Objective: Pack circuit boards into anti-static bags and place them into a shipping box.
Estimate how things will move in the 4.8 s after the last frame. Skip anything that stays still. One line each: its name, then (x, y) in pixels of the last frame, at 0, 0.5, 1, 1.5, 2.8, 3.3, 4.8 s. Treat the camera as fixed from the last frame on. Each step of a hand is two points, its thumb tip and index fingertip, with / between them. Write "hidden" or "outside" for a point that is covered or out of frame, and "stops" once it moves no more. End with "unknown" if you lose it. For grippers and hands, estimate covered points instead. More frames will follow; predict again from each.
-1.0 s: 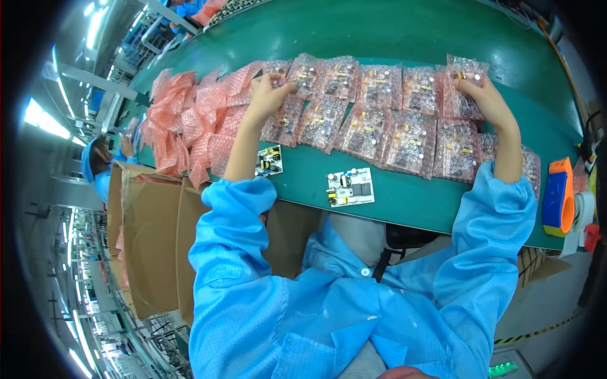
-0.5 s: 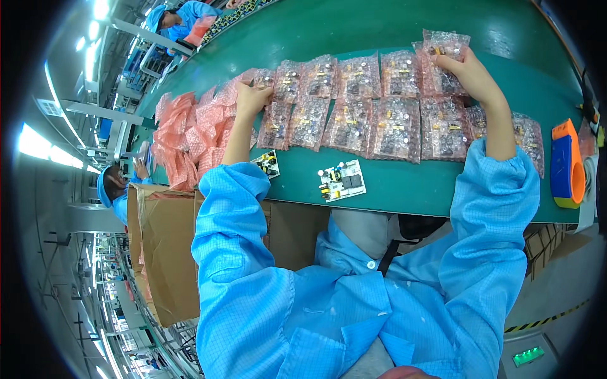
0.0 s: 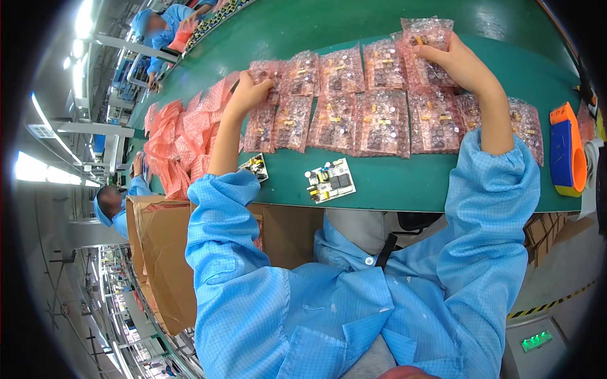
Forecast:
circuit boards in pink bubble bags: (265, 79) (263, 78) (258, 80) (250, 74) (391, 178) (413, 192) (411, 188)
circuit boards in pink bubble bags: (427, 49) (425, 51) (424, 52) (422, 54) (484, 144) (464, 182) (464, 193)
left hand: (270, 80)/(249, 71) (273, 81)/(252, 74) (269, 80)/(243, 72) (266, 76)/(240, 66) (411, 204)/(385, 132) (424, 200)/(419, 149) (421, 220)/(422, 133)
right hand: (420, 51)/(429, 34) (413, 51)/(434, 38) (413, 52)/(434, 39) (412, 57)/(436, 41) (472, 153)/(499, 107) (435, 187)/(501, 181) (433, 223)/(462, 157)

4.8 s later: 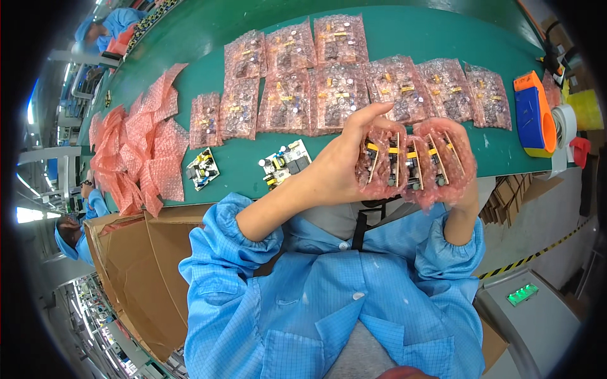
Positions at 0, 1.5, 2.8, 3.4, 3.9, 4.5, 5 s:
circuit boards in pink bubble bags: (381, 163) (253, 286) (227, 326) (264, 320) (270, 317) stops
circuit boards in pink bubble bags: (436, 163) (278, 269) (242, 328) (277, 323) (283, 321) (280, 320) (285, 317)
left hand: (395, 196)/(389, 103) (280, 290)/(241, 264) (225, 329)/(219, 322) (263, 323)/(257, 315) (268, 321)/(260, 312) (286, 323)/(260, 310) (286, 318)/(258, 308)
right hand: (407, 198)/(432, 126) (291, 291)/(256, 245) (230, 332)/(233, 328) (274, 324)/(274, 321) (286, 319)/(285, 319) (292, 325)/(294, 317) (279, 328)/(264, 324)

